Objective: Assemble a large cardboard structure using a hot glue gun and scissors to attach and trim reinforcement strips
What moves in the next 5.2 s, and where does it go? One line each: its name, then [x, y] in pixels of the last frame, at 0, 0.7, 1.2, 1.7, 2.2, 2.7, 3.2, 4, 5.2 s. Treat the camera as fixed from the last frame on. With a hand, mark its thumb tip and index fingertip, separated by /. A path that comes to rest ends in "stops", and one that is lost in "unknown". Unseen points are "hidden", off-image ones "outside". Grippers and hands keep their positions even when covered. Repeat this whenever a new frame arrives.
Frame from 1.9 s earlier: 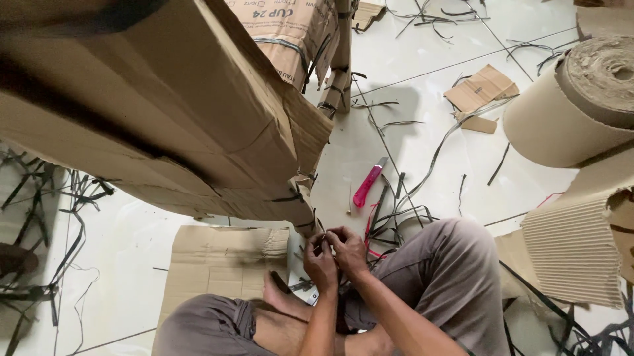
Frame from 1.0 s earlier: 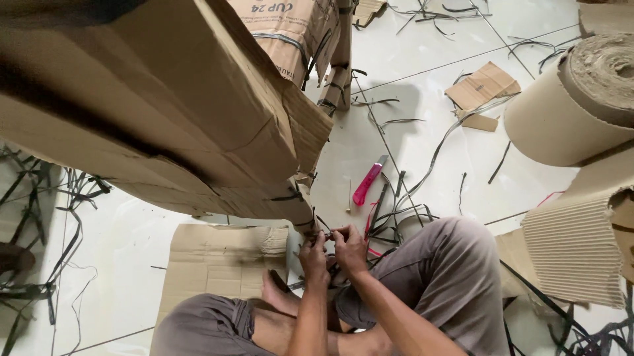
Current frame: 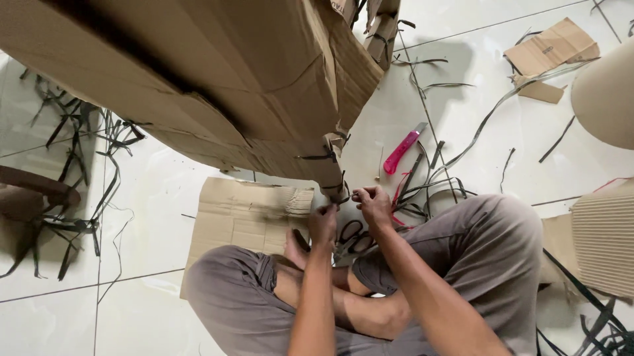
left hand: [334, 205]/[337, 207] [326, 200]/[330, 204] [334, 202]/[336, 202] [331, 203]/[333, 211] [324, 206]/[331, 207] [321, 209]/[330, 214] [335, 212]/[345, 224] [333, 222]/[341, 229] [335, 194]/[336, 211]
right hand: [357, 189]/[360, 190] [358, 188]/[359, 188] [355, 199]/[350, 194] [350, 207]/[347, 208] [354, 200]/[351, 198] [358, 197]/[356, 195] [353, 196]/[357, 199] [354, 191]/[354, 193] [354, 191]/[355, 195]

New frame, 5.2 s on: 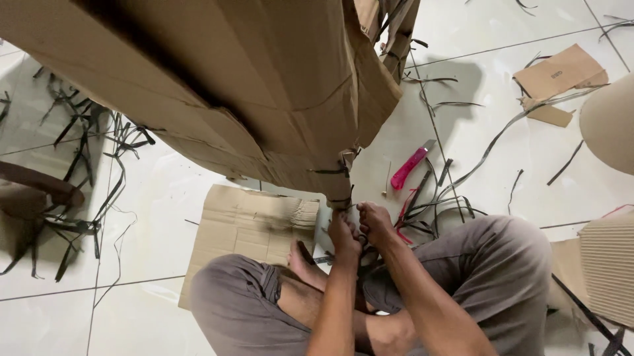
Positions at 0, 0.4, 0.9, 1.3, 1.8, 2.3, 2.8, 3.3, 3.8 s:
left hand: [341, 205]/[341, 222] [343, 210]/[346, 222] [345, 212]/[352, 211] [341, 219]/[342, 218] [350, 221]/[349, 216] [351, 221]/[350, 222] [348, 219]/[345, 217] [346, 215]/[341, 214] [345, 214]/[346, 216]
right hand: [360, 203]/[361, 207] [362, 204]/[358, 206] [366, 216]/[359, 215] [350, 216]/[349, 213] [353, 214]/[351, 209] [351, 219]/[354, 213] [347, 217]/[347, 214] [354, 216]/[349, 208] [353, 217]/[350, 213]

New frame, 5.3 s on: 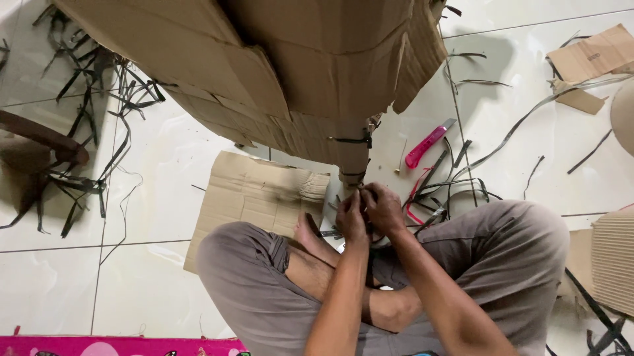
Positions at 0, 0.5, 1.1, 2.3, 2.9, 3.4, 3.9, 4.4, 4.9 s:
left hand: [357, 190]/[356, 194] [342, 189]/[352, 197] [357, 188]/[350, 188] [357, 190]/[356, 191] [364, 181]/[368, 182] [364, 179]/[371, 182] [364, 184]/[372, 185] [361, 194]/[366, 193] [357, 193]/[355, 197]
right hand: [363, 190]/[361, 187] [377, 185]/[376, 186] [369, 184]/[365, 182] [369, 177]/[367, 178] [372, 191]/[370, 192] [372, 200]/[368, 200] [398, 165]/[398, 166] [420, 163]/[430, 156] [426, 169]/[424, 166]

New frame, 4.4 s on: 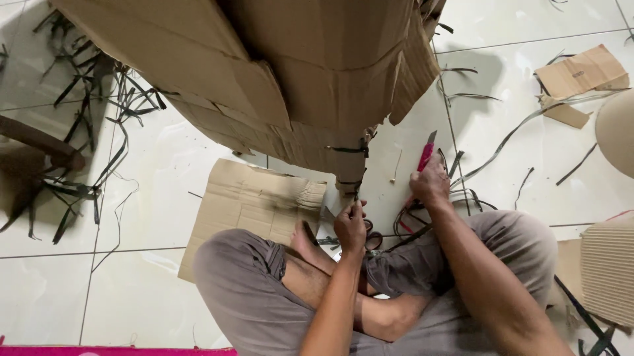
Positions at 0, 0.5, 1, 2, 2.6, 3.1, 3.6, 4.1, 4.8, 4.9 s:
cardboard-wrapped chair: [266, 77] [266, 77] [266, 77] [266, 77] [266, 77] [266, 77] [266, 77] [266, 77] [264, 93] [263, 92]
pink utility knife: [427, 155] [424, 167] [376, 201] [369, 199] [367, 199] [369, 200] [368, 202] [402, 196] [439, 182] [439, 182]
short black tie strap: [356, 197] [354, 196] [356, 197] [358, 195] [358, 193] [358, 193] [359, 194] [342, 201] [364, 198] [365, 202]
left hand: [357, 202]/[363, 201] [353, 202]/[352, 205] [355, 203]/[356, 206] [354, 203]/[355, 207] [352, 202]/[352, 208] [351, 202]/[351, 208] [354, 203]/[355, 209] [343, 200]/[343, 201] [368, 198]/[366, 198] [362, 196]/[357, 193]
right hand: [415, 172]/[425, 166] [422, 178]/[419, 176] [383, 208]/[387, 207] [378, 206]/[376, 205] [378, 208]/[373, 204] [380, 207]/[376, 205] [379, 209]/[376, 208] [411, 203]/[404, 202] [362, 219]/[356, 210] [371, 213]/[364, 209]

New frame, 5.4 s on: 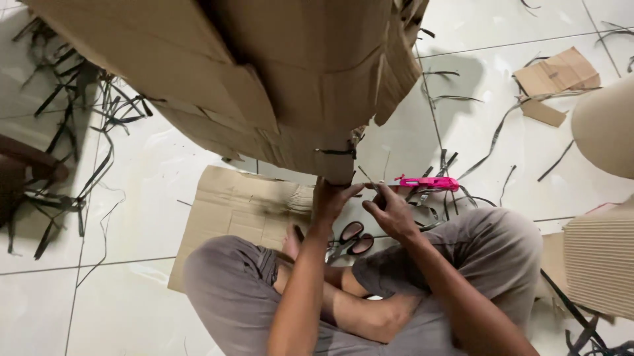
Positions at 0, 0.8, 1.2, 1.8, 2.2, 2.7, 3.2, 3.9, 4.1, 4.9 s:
cardboard-wrapped chair: [253, 77] [253, 45] [291, 16] outside outside outside outside outside outside [328, 34]
short black tie strap: [368, 178] [396, 165] [433, 148] [505, 135] [511, 137] [523, 99] [500, 113] [480, 150] [507, 160] hidden
printed brown cardboard piece: [555, 74] [555, 74] [555, 74] [555, 74] [555, 74] [555, 74] [543, 87] [511, 122] [530, 111] [409, 173]
long dark plastic strap: [498, 129] [498, 129] [498, 129] [498, 129] [498, 129] [498, 129] [506, 168] [528, 139] [542, 141] [510, 109]
left hand: [367, 187]/[348, 170] [370, 174]/[358, 166] [398, 139]/[384, 139] [407, 125]/[390, 127] [419, 115]/[402, 116] [418, 117]/[407, 122] [411, 120]/[402, 125] [425, 120]/[404, 124] [424, 134]/[402, 124] [390, 195]/[380, 185]
right hand: [363, 201]/[367, 185] [391, 181]/[390, 175] [443, 163]/[436, 158] [507, 133]/[496, 139] [513, 127]/[485, 145] [517, 91]/[552, 88] [500, 111]/[530, 107] [490, 154]/[489, 146] [511, 161]/[511, 153] [409, 221]/[408, 201]

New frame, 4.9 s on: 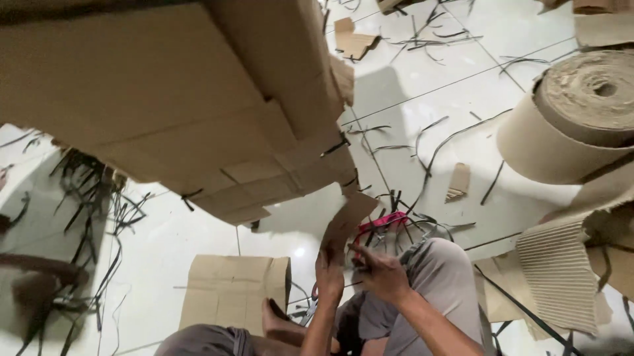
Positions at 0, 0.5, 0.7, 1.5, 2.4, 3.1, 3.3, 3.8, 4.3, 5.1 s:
cardboard-wrapped chair: [198, 99] [198, 99] [198, 99] [243, 123] [250, 141] [270, 164] [273, 165] [272, 166] [282, 164] [267, 161]
short black tie strap: hidden hidden hidden hidden hidden hidden hidden [303, 254] [309, 261] [319, 272]
printed brown cardboard piece: [347, 223] [311, 262] [314, 261] [309, 265] [318, 252] [320, 261] [333, 272] [296, 283] stops
left hand: [334, 245]/[332, 237] [301, 266]/[305, 254] [287, 248]/[280, 232] [249, 217]/[239, 211] [262, 218]/[245, 213] [286, 241]/[268, 240] [282, 246]/[242, 225] [282, 242]/[258, 234] [287, 246]/[270, 227] [277, 236]/[257, 229]
right hand: [358, 265]/[352, 248] [337, 263]/[344, 257] [335, 263]/[343, 261] [342, 269]/[351, 273] [344, 265]/[346, 256] [347, 263]/[352, 255] [355, 257]/[363, 255] [299, 246]/[302, 233] [294, 241]/[300, 242] [384, 229]/[381, 215]

